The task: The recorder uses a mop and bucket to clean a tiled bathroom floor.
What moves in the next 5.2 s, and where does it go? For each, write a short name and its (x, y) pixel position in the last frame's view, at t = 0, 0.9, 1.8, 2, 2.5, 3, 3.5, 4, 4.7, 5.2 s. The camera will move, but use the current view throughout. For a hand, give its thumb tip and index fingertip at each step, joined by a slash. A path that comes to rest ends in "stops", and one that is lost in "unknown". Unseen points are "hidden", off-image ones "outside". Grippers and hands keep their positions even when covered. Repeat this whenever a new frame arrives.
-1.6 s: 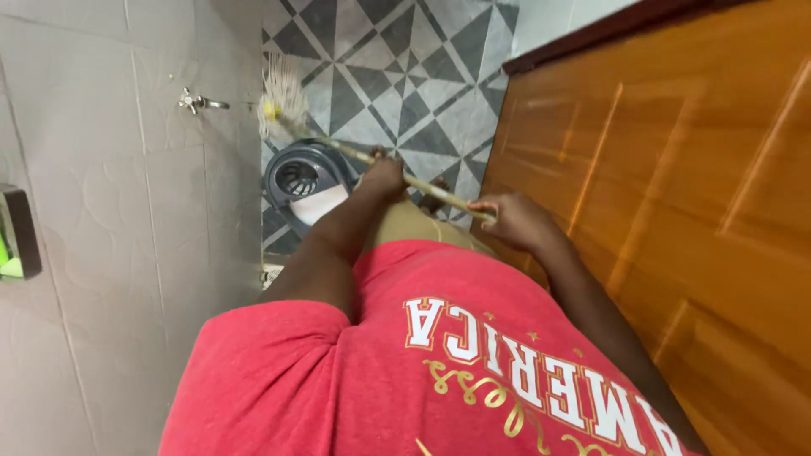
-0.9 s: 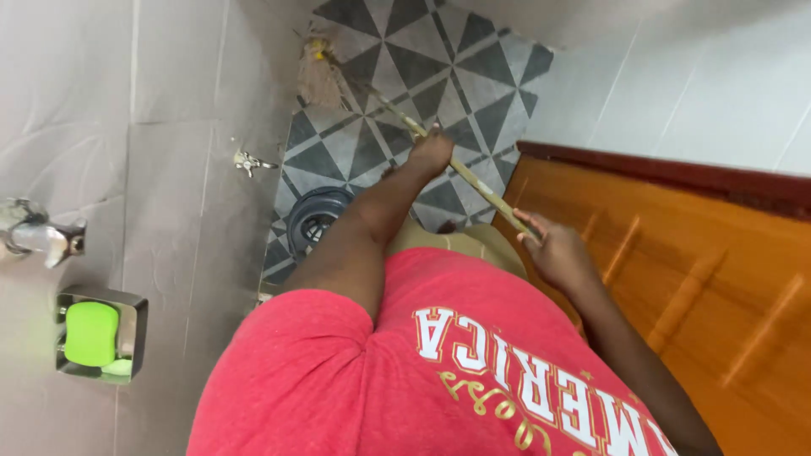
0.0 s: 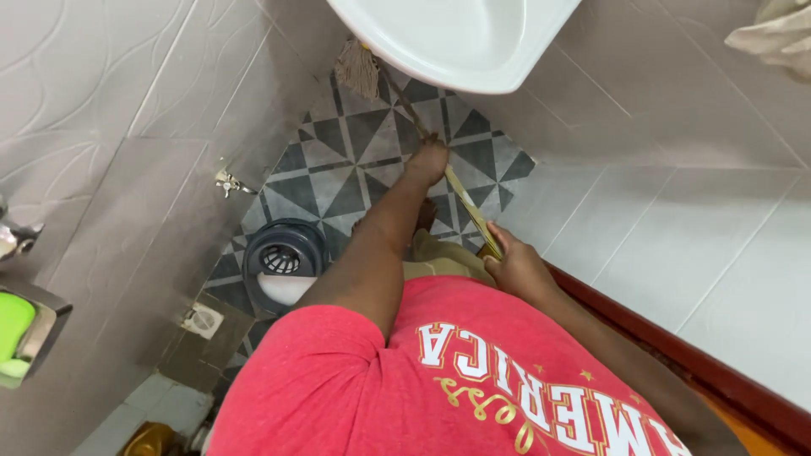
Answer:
string mop with wooden handle: (421, 130) (352, 192) (294, 214) (290, 215) (245, 232) (243, 217) (189, 337) (191, 387) (223, 352) (217, 380)
left hand: (444, 161)/(440, 147) (397, 179)/(395, 177) (351, 199)/(350, 197) (340, 192)/(332, 178) (297, 208)/(290, 207) (292, 177)/(295, 176) (253, 283)/(251, 281) (242, 310)/(243, 312) (272, 285)/(271, 288) (264, 320)/(262, 319)
right hand: (486, 257)/(490, 220) (494, 197)/(465, 174) (403, 197)/(380, 180) (383, 180)/(364, 168) (309, 183)/(289, 180) (296, 161)/(285, 150) (229, 333)/(216, 322) (203, 400)/(184, 393) (218, 336)/(202, 330) (226, 362)/(213, 356)

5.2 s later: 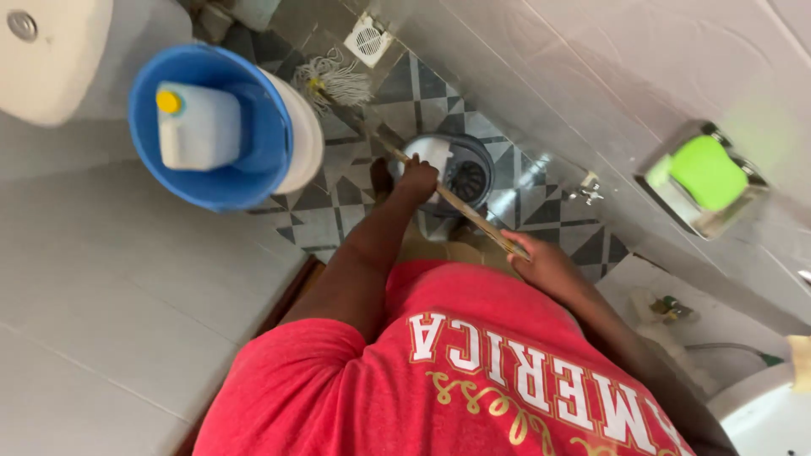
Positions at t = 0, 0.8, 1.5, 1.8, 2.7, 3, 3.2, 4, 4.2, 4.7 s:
string mop with wooden handle: (403, 157) (376, 134) (400, 155) (395, 137) (406, 170) (413, 207) (415, 217) (403, 289) (418, 324) (336, 296)
left hand: (433, 184)/(431, 178) (423, 176)/(422, 171) (436, 209)/(436, 198) (429, 186)/(428, 176) (457, 210)/(441, 202) (455, 215)/(443, 208) (453, 226)/(444, 212) (451, 294)/(445, 279) (472, 338)/(468, 324) (388, 298)/(387, 288)
right hand: (509, 259)/(503, 232) (478, 228)/(483, 208) (481, 279)/(487, 251) (479, 260)/(486, 240) (503, 299)/(503, 263) (524, 309)/(510, 274) (521, 316)/(510, 282) (514, 408)/(503, 367) outside/(530, 420) (437, 391)/(430, 359)

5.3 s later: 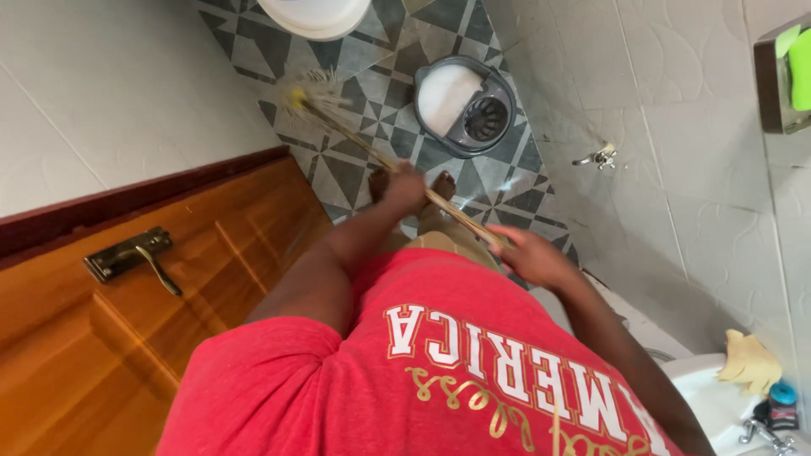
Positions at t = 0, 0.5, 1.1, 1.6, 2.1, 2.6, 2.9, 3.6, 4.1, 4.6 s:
string mop with wooden handle: (380, 158) (392, 173) (311, 106) (245, 35) (324, 94) (319, 97) (320, 103) (441, 205) (385, 200) (459, 227)
left hand: (422, 195)/(418, 182) (432, 204)/(429, 193) (364, 148)/(362, 146) (291, 96)/(271, 59) (379, 175)/(382, 159) (352, 146)/(356, 136) (348, 155)/(352, 144) (459, 248)/(458, 242) (408, 232)/(406, 231) (476, 265)/(479, 262)
right hand: (490, 254)/(486, 232) (520, 262)/(515, 224) (415, 185)/(410, 165) (325, 131)/(326, 125) (403, 225)/(413, 212) (382, 199)/(388, 178) (386, 219)/(395, 187) (524, 350)/(528, 311) (483, 295)/(479, 268) (548, 361)/(547, 336)

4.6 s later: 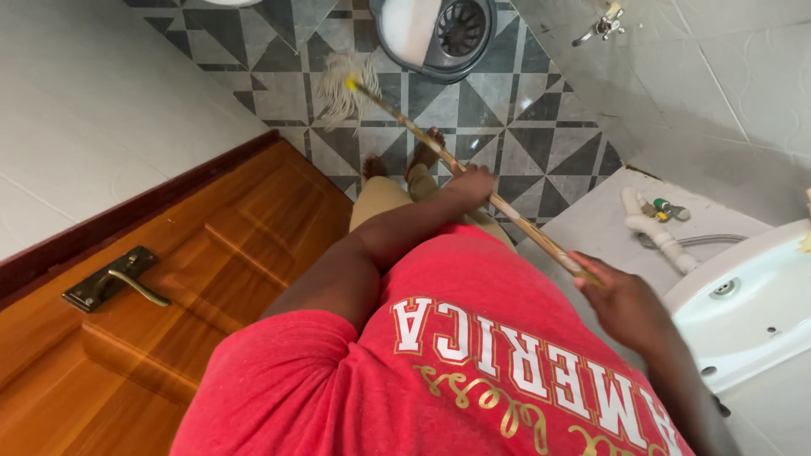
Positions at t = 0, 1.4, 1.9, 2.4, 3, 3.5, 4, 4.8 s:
string mop with wooden handle: (446, 157) outside (369, 69) (365, 1) outside outside outside outside
left hand: (482, 193)/(486, 189) (348, 45)/(355, 42) (409, 125)/(422, 102) (403, 62)/(400, 48) outside outside outside outside
right hand: (571, 279)/(568, 251) (366, 125)/(373, 92) (430, 220)/(439, 177) (448, 135)/(450, 105) (478, 20)/outside outside outside outside

